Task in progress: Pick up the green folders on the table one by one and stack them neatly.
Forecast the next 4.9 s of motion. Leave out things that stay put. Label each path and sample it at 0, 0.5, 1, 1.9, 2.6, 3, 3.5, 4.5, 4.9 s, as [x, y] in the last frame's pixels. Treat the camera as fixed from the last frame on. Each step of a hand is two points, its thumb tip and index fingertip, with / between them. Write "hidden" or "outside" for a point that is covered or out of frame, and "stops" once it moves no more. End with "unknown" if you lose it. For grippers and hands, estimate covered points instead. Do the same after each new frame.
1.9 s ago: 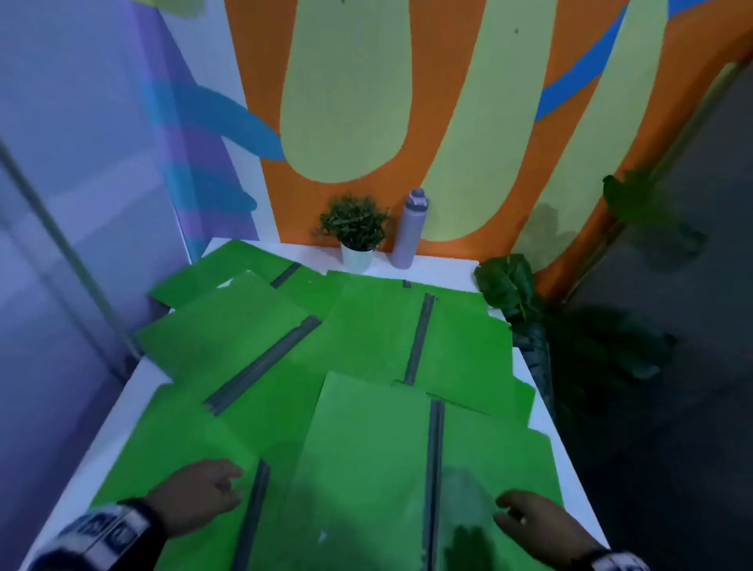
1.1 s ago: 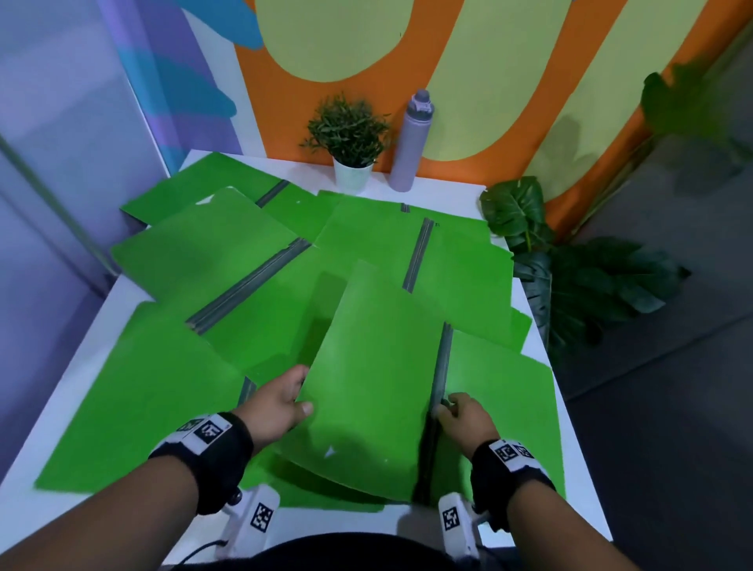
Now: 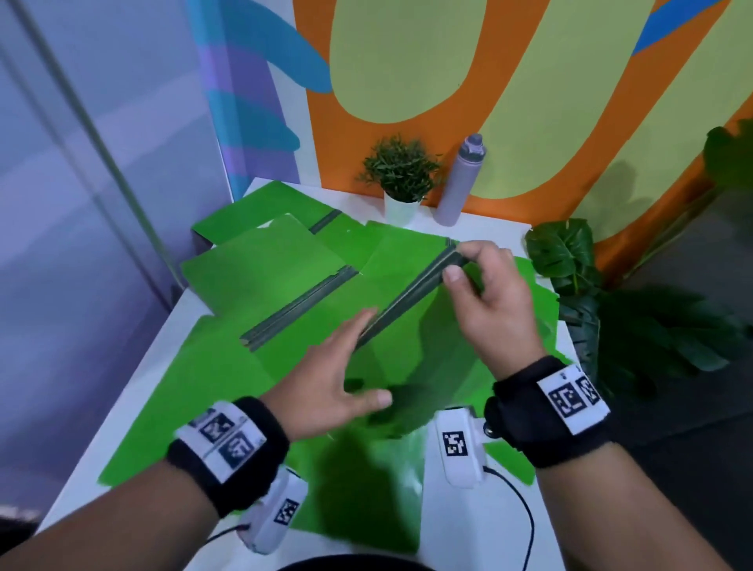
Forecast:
green folder: [429, 347] [364, 344] [388, 367] [391, 305] [427, 384] [429, 407] [378, 430] [364, 303] [283, 271]
green folder: [296, 306] [296, 306] [286, 286] [295, 219] [359, 466] [370, 499] [352, 428] [307, 243] [217, 246]
green folder: [241, 394] [241, 394] [241, 394] [241, 394] [267, 423] [279, 424] [248, 414] [291, 254] [207, 231]
green folder: [518, 300] [518, 300] [518, 300] [518, 300] [518, 300] [518, 300] [518, 300] [518, 300] [451, 281]
left hand: [392, 392]/[381, 306] [310, 347]/[316, 319] [269, 334]/[267, 329] [219, 272]/[220, 274] [303, 423]/[287, 418] [294, 420]/[278, 416] [283, 426]/[272, 399] [302, 320]/[306, 290] [244, 295]/[236, 281]
right hand: [447, 267]/[448, 255] [427, 354]/[454, 321] [440, 363]/[456, 353] [443, 332]/[446, 336] [481, 381]/[506, 374] [486, 402]/[508, 395] [433, 417]/[452, 400] [425, 326]/[440, 300] [417, 361]/[425, 329]

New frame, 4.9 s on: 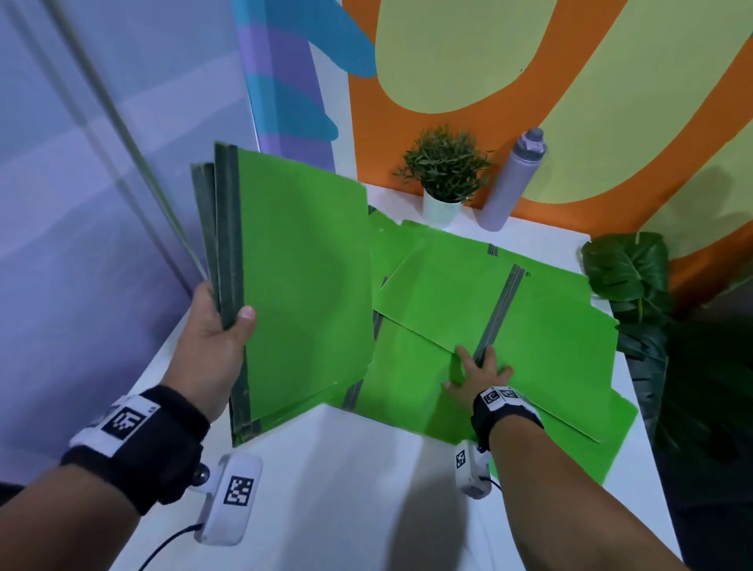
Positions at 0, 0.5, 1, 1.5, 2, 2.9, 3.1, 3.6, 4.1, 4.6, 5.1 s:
green folder: [296, 283] [315, 333] [320, 383] [330, 349] [314, 421] hidden hidden hidden hidden hidden hidden
green folder: [499, 316] [482, 373] [481, 369] [388, 286] [365, 332] [323, 335] [386, 339] [455, 343] [440, 351] [417, 321] [323, 366]
green folder: [394, 377] [394, 377] [394, 377] [394, 377] [394, 377] [394, 377] [355, 483] [277, 436] [268, 428] [308, 275] hidden
left hand: [253, 304]/[244, 288] [258, 344]/[256, 334] [264, 381]/[262, 369] [296, 343]/[299, 301] [279, 393]/[276, 334] [326, 332]/[320, 290] [345, 385]/[318, 357] [277, 424]/[280, 404] [269, 400]/[280, 372] [280, 312]/[277, 264] [288, 342]/[281, 326]
right hand: [444, 385]/[456, 349] [451, 481]/[451, 431] [493, 450]/[461, 393] [456, 329]/[447, 315] [436, 383]/[451, 351] [456, 329]/[482, 334] [497, 342]/[525, 349] [527, 358]/[531, 353] [514, 368]/[540, 360] [480, 355]/[512, 351] [430, 363]/[451, 334]

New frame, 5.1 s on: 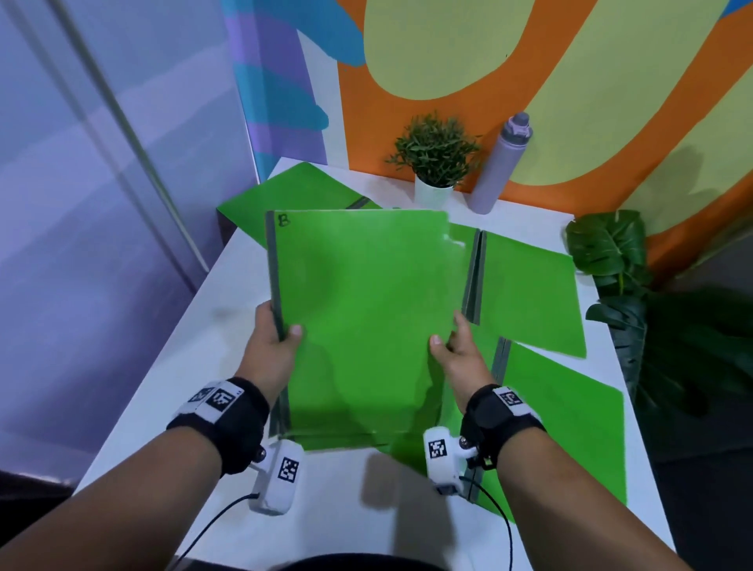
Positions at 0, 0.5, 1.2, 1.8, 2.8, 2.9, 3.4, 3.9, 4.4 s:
green folder: [359, 324] [326, 374] [333, 376] [336, 367] [315, 307] [316, 339] hidden hidden hidden
green folder: [524, 412] [494, 407] [506, 422] [490, 402] [527, 197] [426, 201] [310, 334] [253, 255] [297, 273]
green folder: [494, 283] [494, 283] [494, 283] [494, 283] [494, 283] [494, 283] [494, 283] [457, 252] [441, 318]
left hand: [298, 323]/[291, 309] [270, 370]/[258, 367] [281, 371]/[265, 364] [285, 368]/[274, 363] [266, 307]/[257, 307] [274, 321]/[265, 320] [295, 344]/[270, 349] [235, 286]/[208, 275] [263, 300]/[257, 282]
right hand: [432, 337]/[450, 310] [498, 425]/[498, 403] [528, 462]/[555, 463] [524, 454]/[534, 468] [489, 279]/[501, 256] [424, 308]/[426, 286] [350, 398]/[369, 363] [445, 309]/[445, 287] [427, 332]/[428, 335]

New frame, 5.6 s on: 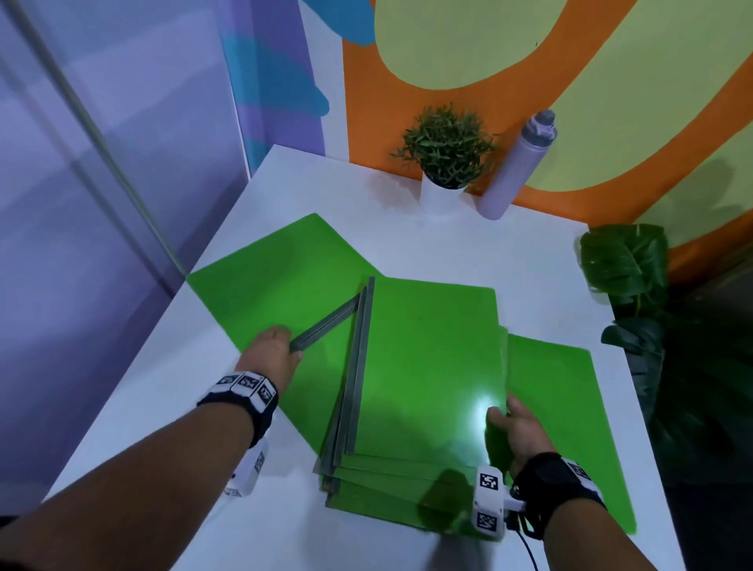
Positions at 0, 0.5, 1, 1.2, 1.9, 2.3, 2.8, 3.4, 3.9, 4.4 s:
green folder: [426, 371] [437, 373] [462, 345] [491, 330] hidden hidden hidden hidden hidden hidden
green folder: [306, 330] [311, 336] [334, 241] [378, 327] [332, 365] [326, 370] [326, 372] [283, 258] [273, 330] [338, 339]
green folder: [553, 406] [553, 406] [553, 406] [553, 406] [491, 425] [509, 390] [352, 295] [360, 364] [456, 339] [457, 307]
left hand: [302, 353]/[289, 343] [298, 344]/[292, 342] [227, 275]/[241, 250] [282, 348]/[284, 340] [276, 383]/[259, 362] [268, 389]/[256, 374] [294, 369]/[287, 360] [287, 391]/[285, 365] [201, 336]/[192, 311] [247, 357]/[250, 327]
right hand: [487, 415]/[502, 396] [502, 401]/[517, 392] [519, 384]/[538, 363] [495, 373]/[496, 354] [488, 466]/[503, 446] [522, 410]/[516, 387] [411, 374]/[375, 328] [433, 358]/[459, 314] [528, 355]/[524, 338] [452, 334]/[456, 303]

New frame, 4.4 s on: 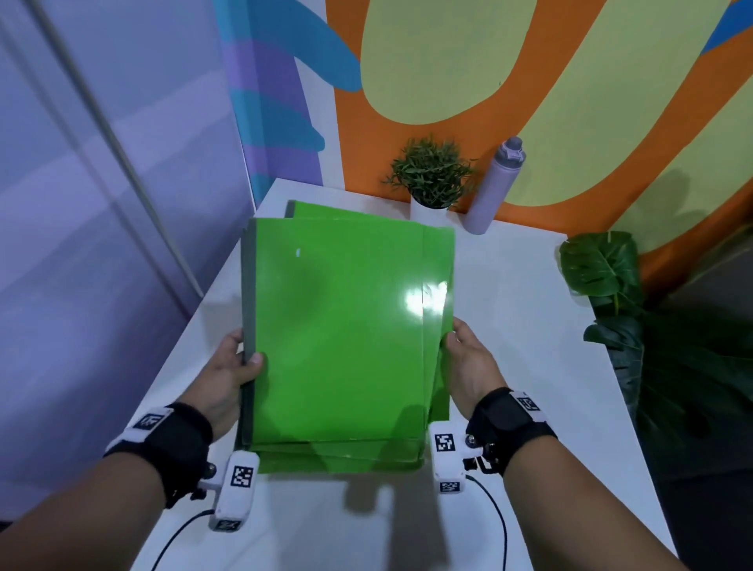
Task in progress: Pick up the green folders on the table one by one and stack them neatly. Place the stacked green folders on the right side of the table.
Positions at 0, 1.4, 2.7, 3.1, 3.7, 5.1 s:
green folder: [339, 332] [389, 345] [392, 336] [368, 316] [385, 267] [488, 277]
left hand: [262, 359]/[264, 333] [353, 291]/[308, 241] [332, 339]/[321, 316] [318, 315]/[307, 303] [341, 300]/[330, 294] [293, 388]/[274, 340]
right hand: [439, 331]/[441, 305] [468, 324]/[463, 276] [462, 334]/[468, 319] [456, 336]/[448, 329] [416, 322]/[410, 307] [478, 324]/[494, 322]

